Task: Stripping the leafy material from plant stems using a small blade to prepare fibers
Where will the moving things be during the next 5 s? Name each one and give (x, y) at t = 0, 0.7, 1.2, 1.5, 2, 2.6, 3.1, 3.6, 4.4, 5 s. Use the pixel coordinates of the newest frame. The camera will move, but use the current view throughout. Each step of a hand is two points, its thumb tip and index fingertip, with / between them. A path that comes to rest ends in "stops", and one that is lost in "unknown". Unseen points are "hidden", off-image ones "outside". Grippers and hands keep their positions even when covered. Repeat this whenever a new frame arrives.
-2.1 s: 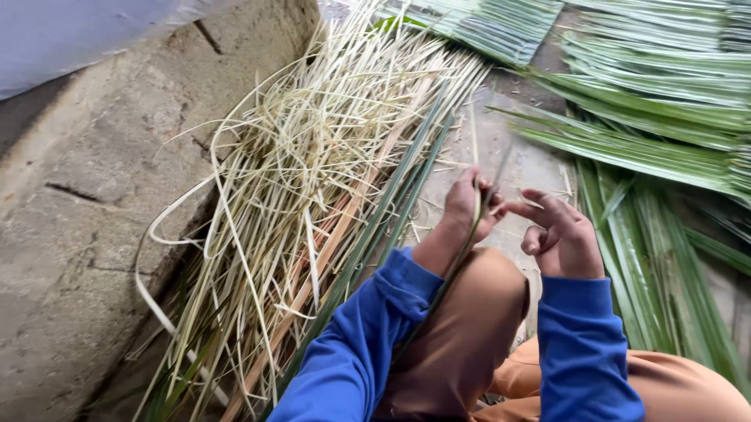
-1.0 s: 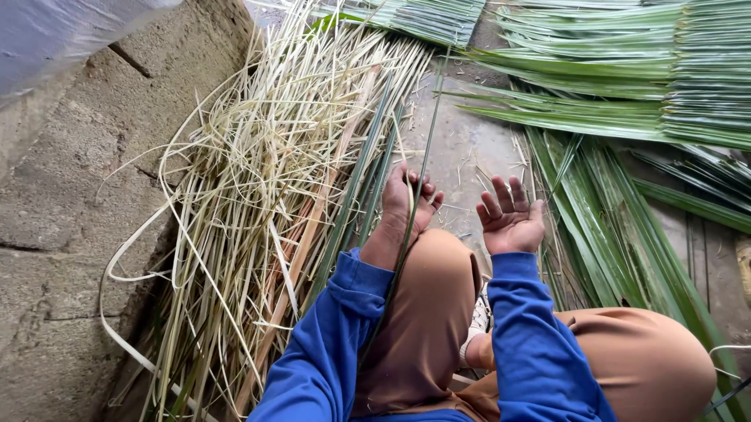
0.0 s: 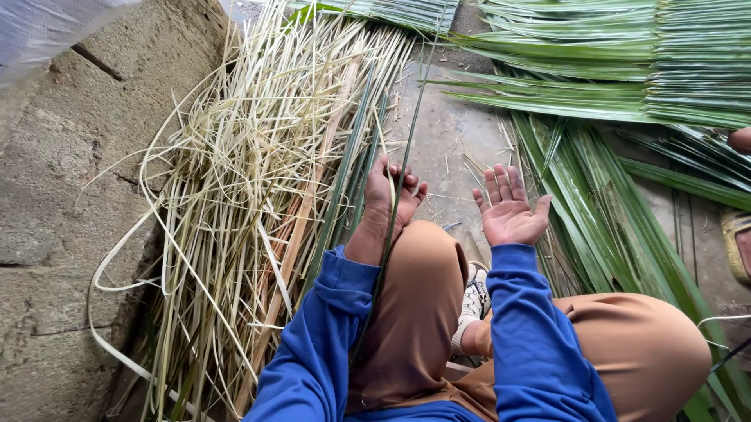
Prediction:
long green stem strip: (397, 197) (398, 193) (399, 191) (397, 192) (410, 192) (414, 195) (420, 181) (420, 183) (422, 181) (430, 172)
long pale fiber strip: (390, 176) (390, 176) (391, 177) (389, 178) (398, 172) (394, 165) (407, 160) (386, 158) (383, 151) (413, 144)
left hand: (383, 156)/(390, 171) (382, 156)/(390, 171) (383, 156)/(390, 171) (381, 156)/(389, 172) (401, 157)/(397, 170) (380, 140)/(390, 150) (404, 153)/(408, 166) (381, 150)/(385, 161) (384, 146)/(387, 169) (404, 141)/(414, 173)
right hand: (550, 194)/(513, 168) (518, 194)/(538, 177) (519, 192)/(525, 176) (490, 190)/(494, 174) (422, 175)/(419, 168) (402, 210)/(408, 198) (407, 199)/(408, 190) (401, 208)/(404, 197) (398, 210)/(408, 197) (409, 194)/(417, 182)

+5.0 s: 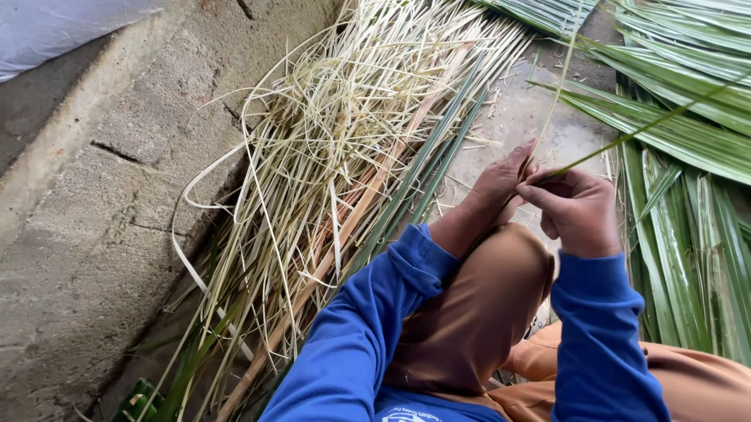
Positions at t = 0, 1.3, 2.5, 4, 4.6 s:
long green stem strip: (549, 175) (533, 175) (530, 174) (527, 182) (531, 175)
long pale fiber strip: (536, 143) (500, 132) (505, 151) (491, 148) (507, 141)
left hand: (528, 137)/(527, 172) (500, 130)/(503, 162) (499, 127)/(509, 156) (481, 124)/(492, 146) (503, 132)/(505, 155)
right hand: (523, 190)/(535, 180) (505, 193)/(517, 185) (505, 191)/(518, 182) (498, 208)/(507, 198) (507, 196)/(511, 191)

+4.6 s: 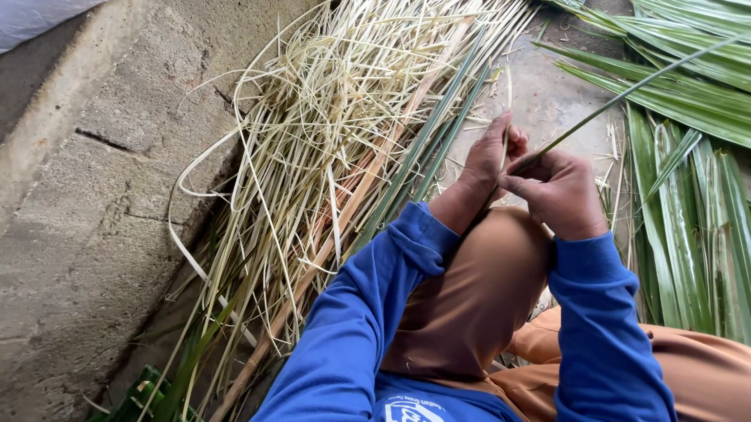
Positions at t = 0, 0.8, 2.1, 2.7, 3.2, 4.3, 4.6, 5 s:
long green stem strip: (534, 158) (532, 129) (558, 86) (557, 91) (581, 77) (581, 63) (573, 69) (582, 66)
long pale fiber strip: (508, 123) (509, 109) (528, 65) (530, 63) (563, 56) (553, 52) (533, 60) (555, 41)
left hand: (504, 114)/(507, 137) (505, 104)/(508, 121) (526, 53)/(534, 68) (528, 59)/(530, 74) (551, 75)/(557, 86) (547, 63)/(546, 81) (528, 65)/(530, 80) (546, 44)/(553, 66)
right hand: (509, 181)/(512, 175) (514, 151)/(522, 146) (533, 106)/(543, 101) (537, 105)/(546, 99) (546, 97)/(558, 91) (549, 91)/(560, 84) (543, 98)/(554, 91) (542, 101)/(553, 93)

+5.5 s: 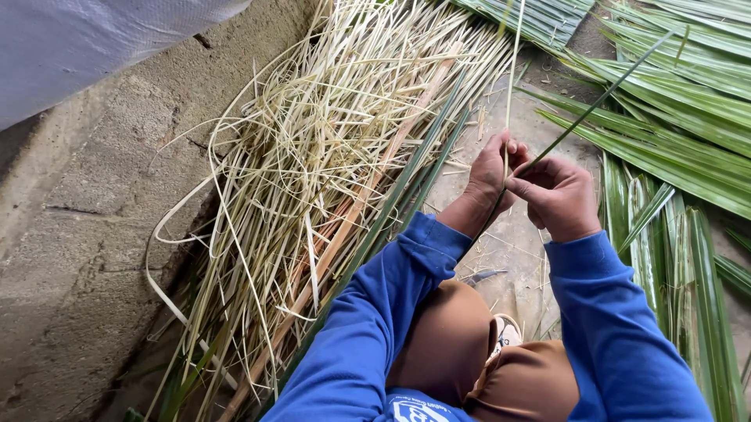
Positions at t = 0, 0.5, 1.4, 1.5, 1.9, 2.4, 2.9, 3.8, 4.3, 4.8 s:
long green stem strip: (557, 142) (570, 147) (554, 161) (560, 158) (546, 158) (554, 153) (540, 152) (537, 152) (546, 146) (546, 142)
long pale fiber strip: (507, 127) (535, 126) (530, 130) (533, 133) (512, 128) (524, 122) (494, 132) (485, 138) (486, 130) (494, 127)
left hand: (502, 129)/(506, 148) (520, 134)/(527, 160) (507, 139)/(508, 157) (517, 147)/(516, 177) (505, 140)/(506, 164) (520, 129)/(516, 159) (488, 144)/(490, 162) (484, 146)/(487, 165) (488, 129)/(489, 146) (492, 140)/(494, 155)
right hand: (514, 183)/(524, 176) (516, 178)/(528, 174) (509, 190)/(521, 182) (512, 186)/(525, 178) (508, 186)/(519, 179) (490, 184)/(497, 177) (495, 184)/(505, 178) (491, 193)/(501, 187) (485, 201)/(495, 194) (494, 194)/(504, 185)

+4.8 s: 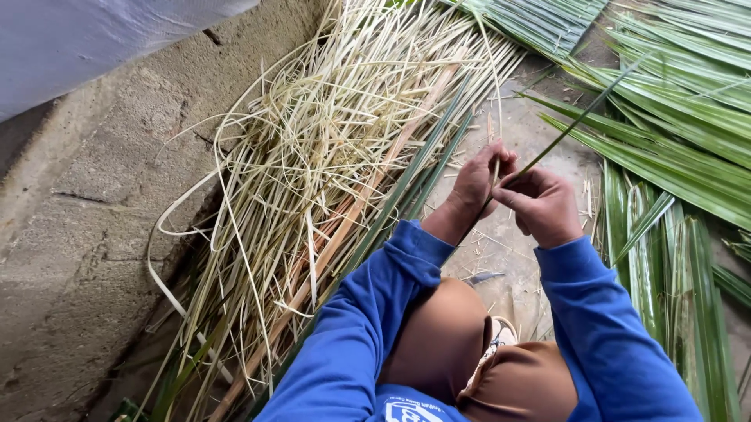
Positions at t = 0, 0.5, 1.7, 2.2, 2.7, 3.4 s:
long green stem strip: (552, 145) (591, 148) (514, 171) (509, 173) (530, 196) (606, 210)
long pale fiber strip: (500, 129) (531, 139) (450, 179) (443, 185) (401, 191) (237, 238)
left hand: (498, 142)/(500, 157) (522, 194)/(530, 180) (448, 183)/(457, 198) (437, 186)/(450, 196) (393, 197)/(412, 204) (244, 244)/(257, 248)
right hand: (499, 195)/(509, 186) (521, 182)/(532, 176) (470, 237)/(475, 226) (469, 239)/(467, 232) (482, 253)/(481, 245) (540, 258)/(536, 250)

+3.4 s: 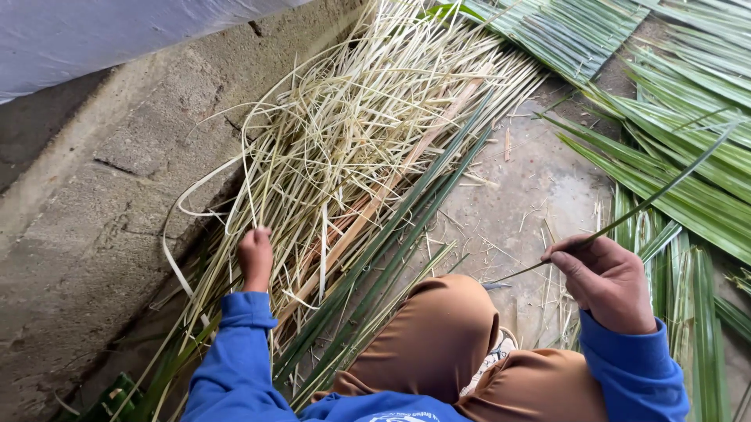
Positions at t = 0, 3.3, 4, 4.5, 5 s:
small knife with wooden handle: (487, 287) (487, 287) (487, 287) (470, 297) (473, 318)
short thin green strip: hidden hidden (458, 259) (437, 283) (436, 279)
left hand: (259, 229)/(271, 235) (577, 221)/(573, 225) (360, 292)/(354, 292) (419, 306)/(416, 297) (423, 297)/(423, 290)
right hand: (559, 259)/(555, 251) outside (521, 300)/(524, 308) (470, 290)/(479, 314) (477, 307)/(478, 313)

